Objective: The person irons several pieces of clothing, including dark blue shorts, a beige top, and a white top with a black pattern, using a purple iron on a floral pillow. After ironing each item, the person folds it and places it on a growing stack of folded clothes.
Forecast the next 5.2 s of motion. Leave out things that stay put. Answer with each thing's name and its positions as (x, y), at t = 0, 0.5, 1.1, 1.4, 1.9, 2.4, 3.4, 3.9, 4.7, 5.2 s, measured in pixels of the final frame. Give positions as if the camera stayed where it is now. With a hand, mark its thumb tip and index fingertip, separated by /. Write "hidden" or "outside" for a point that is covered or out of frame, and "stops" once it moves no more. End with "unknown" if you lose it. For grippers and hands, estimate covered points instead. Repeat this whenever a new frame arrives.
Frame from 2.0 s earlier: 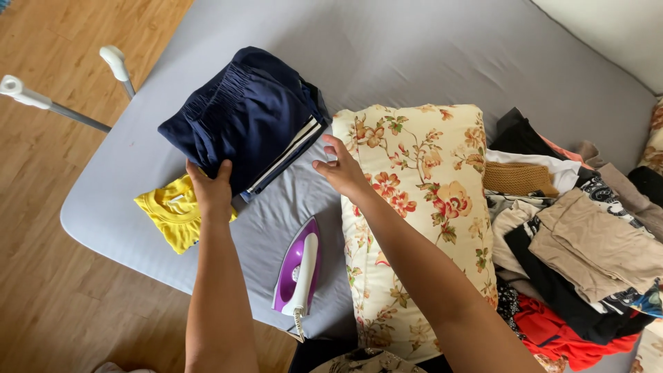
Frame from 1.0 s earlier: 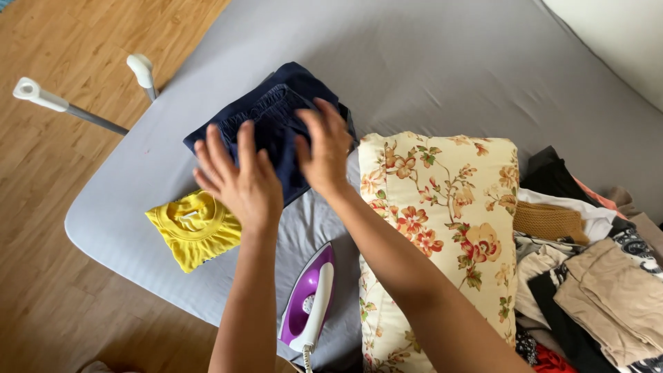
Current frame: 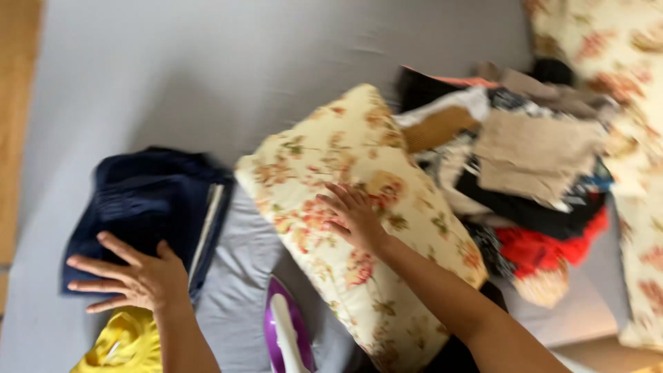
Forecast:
beige zigzag-textured garment: (537, 153) (537, 153) (492, 171) (421, 238) (427, 339) (400, 301) (424, 191) (389, 223) (390, 211) (390, 211)
purple and white iron: (287, 332) (287, 332) (287, 332) (287, 332) (287, 332) (287, 332) (287, 332) (292, 314) (377, 273) (341, 283)
left hand: (163, 248)/(100, 235) (383, 252)/(378, 223) (404, 262)/(391, 227) (405, 270)/(383, 247) (492, 367)/(508, 370) (423, 358)/(411, 330) (329, 283)/(329, 286) (298, 311)/(299, 294) (387, 260)/(358, 241) (342, 267)/(320, 253)
right hand: (328, 223)/(320, 196) (502, 199)/(514, 181) (520, 188)/(515, 182) (530, 248)/(520, 228) (458, 338)/(436, 291) (483, 308)/(483, 290) (561, 241)/(569, 234) (464, 291)/(454, 287) (446, 245)/(448, 246) (472, 245)/(468, 241)

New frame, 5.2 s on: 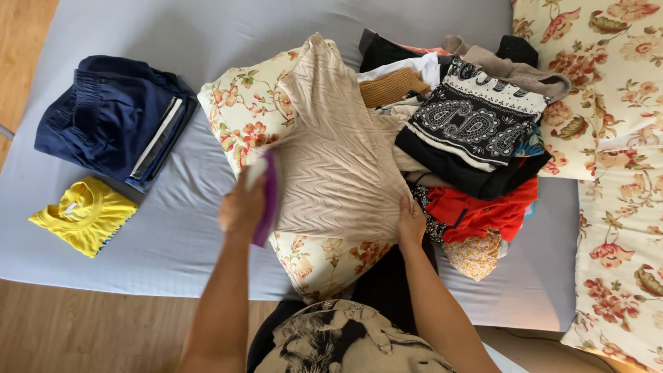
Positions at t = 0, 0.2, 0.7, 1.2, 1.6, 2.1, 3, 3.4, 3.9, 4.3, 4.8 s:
beige zigzag-textured garment: (334, 157) (334, 157) (334, 157) (334, 157) (323, 132) (331, 144) (331, 144) (331, 144) (322, 151) (320, 151) (321, 201)
purple and white iron: (262, 195) (222, 203) (244, 231) (213, 218) (221, 215) (222, 218) (286, 187) (225, 199) (214, 208) (233, 212) (189, 238)
left hand: (262, 177)/(249, 167) (230, 183)/(211, 175) (246, 210)/(233, 202) (221, 209)/(209, 198) (237, 213)/(236, 200) (239, 218)/(241, 201) (297, 185)/(290, 166) (232, 188)/(215, 174) (262, 189)/(246, 188) (249, 197)/(242, 200) (223, 231)/(212, 221)
right hand: (404, 193)/(408, 195) (388, 199)/(400, 192) (342, 162)/(333, 156) (253, 135)/(243, 137) (251, 149)/(250, 156) (252, 152)/(259, 149) (378, 191)/(397, 195) (381, 197)/(390, 198) (382, 195)/(384, 197) (377, 187)/(398, 198) (355, 252)/(369, 253)

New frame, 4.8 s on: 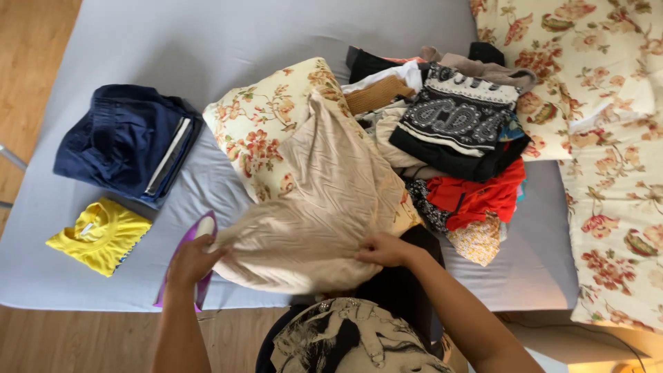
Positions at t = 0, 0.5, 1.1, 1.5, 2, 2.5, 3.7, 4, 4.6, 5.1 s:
beige zigzag-textured garment: (319, 212) (318, 209) (322, 211) (323, 199) (322, 199) (327, 207) (304, 242) (337, 249) (321, 188) (324, 189)
purple and white iron: (195, 259) (198, 232) (191, 213) stops
left hand: (226, 251)/(215, 242) (209, 231)/(201, 212) (278, 153)/(274, 154) (271, 152)/(266, 158) (297, 155)/(288, 159) (264, 167)/(254, 164) (192, 254)/(178, 191) (185, 244)/(189, 221) (226, 156)/(222, 157) (273, 185)/(243, 174)
right hand: (357, 258)/(371, 258) (333, 178)/(339, 178) (313, 102)/(320, 91) (307, 98)/(310, 101) (291, 82)/(301, 75) (380, 170)/(391, 169) (432, 209)/(436, 200) (490, 191)/(497, 174) (370, 106)/(382, 101) (300, 178)/(301, 157)

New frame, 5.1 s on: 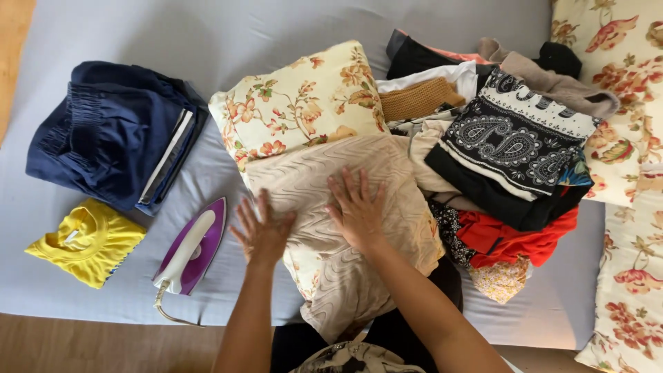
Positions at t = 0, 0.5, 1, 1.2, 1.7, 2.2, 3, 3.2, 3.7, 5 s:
purple and white iron: (193, 249) (194, 236) (203, 223) (254, 199) (324, 190) (343, 187) (269, 210) (327, 231) (324, 223) (225, 245)
left hand: (295, 212)/(262, 191) (203, 253)/(184, 224) (200, 225)/(187, 215) (258, 193)/(234, 177) (324, 175)/(309, 159) (344, 175)/(334, 154) (279, 194)/(256, 183) (328, 229)/(333, 207) (329, 221)/(326, 197) (321, 169)/(318, 154)
right hand: (326, 207)/(331, 181) (296, 224)/(284, 208) (316, 265)/(312, 234) (363, 268)/(364, 240) (368, 283)/(367, 252) (368, 287)/(364, 251) (364, 295)/(356, 252) (366, 292)/(356, 255) (367, 294)/(357, 254) (426, 252)/(438, 237)

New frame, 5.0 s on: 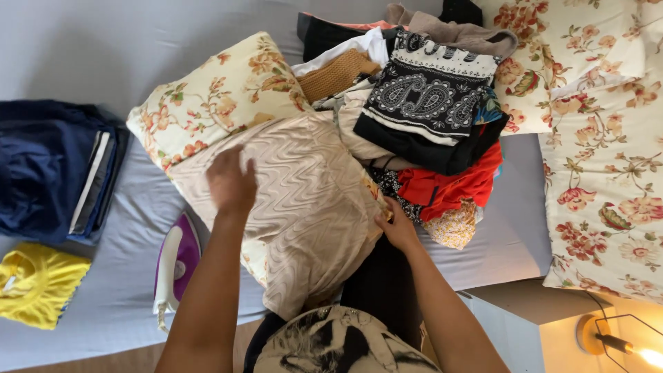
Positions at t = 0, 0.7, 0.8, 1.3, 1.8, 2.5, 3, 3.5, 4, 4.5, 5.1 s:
beige zigzag-textured garment: (295, 202) (310, 196) (314, 200) (309, 243) (267, 241) (230, 176) (263, 158) (276, 183) (311, 189) (263, 131) (283, 187)
left hand: (250, 161)/(242, 147) (323, 130)/(311, 121) (316, 135)/(303, 124) (305, 225)/(303, 204) (252, 250)/(249, 228) (114, 176)/(100, 162) (276, 255)/(281, 244) (242, 199)/(233, 197) (238, 165)/(246, 168) (162, 162)/(149, 151) (186, 250)/(157, 242)
right hand: (376, 214)/(386, 198) (397, 209)/(398, 207) (407, 206)/(407, 203) (334, 220)/(339, 207) (308, 230)/(304, 206) (295, 144)/(288, 107) (339, 185)/(334, 169) (325, 235)/(342, 249) (375, 239)/(383, 209) (387, 171)/(395, 135) (366, 203)/(377, 199)

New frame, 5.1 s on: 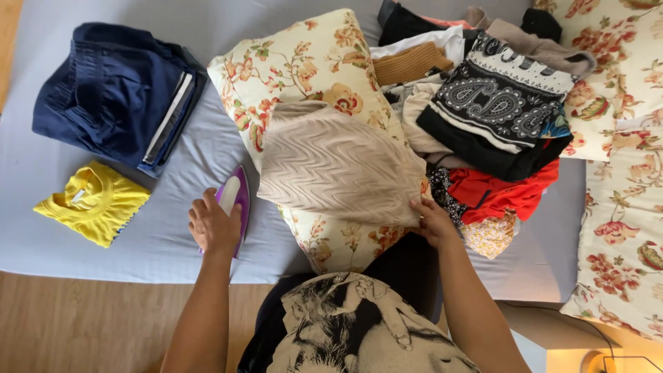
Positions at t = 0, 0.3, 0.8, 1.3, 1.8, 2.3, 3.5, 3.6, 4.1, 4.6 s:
beige zigzag-textured garment: (340, 166) (342, 174) (342, 174) (342, 174) (342, 174) (342, 174) (342, 174) (342, 174) (338, 177) (348, 180)
purple and white iron: (230, 209) (226, 211) (355, 189) (285, 172) (360, 185) (278, 196) (287, 190) (262, 197) (233, 204) (233, 204)
left hand: (238, 207)/(214, 194) (229, 203)/(208, 191) (360, 181)/(363, 158) (275, 154)/(266, 138) (351, 180)/(343, 160) (272, 178)/(257, 164) (268, 183)/(254, 168) (246, 189)/(230, 177) (248, 171)/(239, 148) (283, 130)/(287, 123)
right hand: (411, 199)/(420, 198) (411, 202)/(417, 199) (407, 187)/(412, 187) (416, 184)/(418, 185) (401, 176)/(411, 182) (408, 180)/(420, 184) (415, 181)/(414, 184) (410, 185)/(413, 186) (408, 175)/(409, 178) (408, 180)/(413, 169)

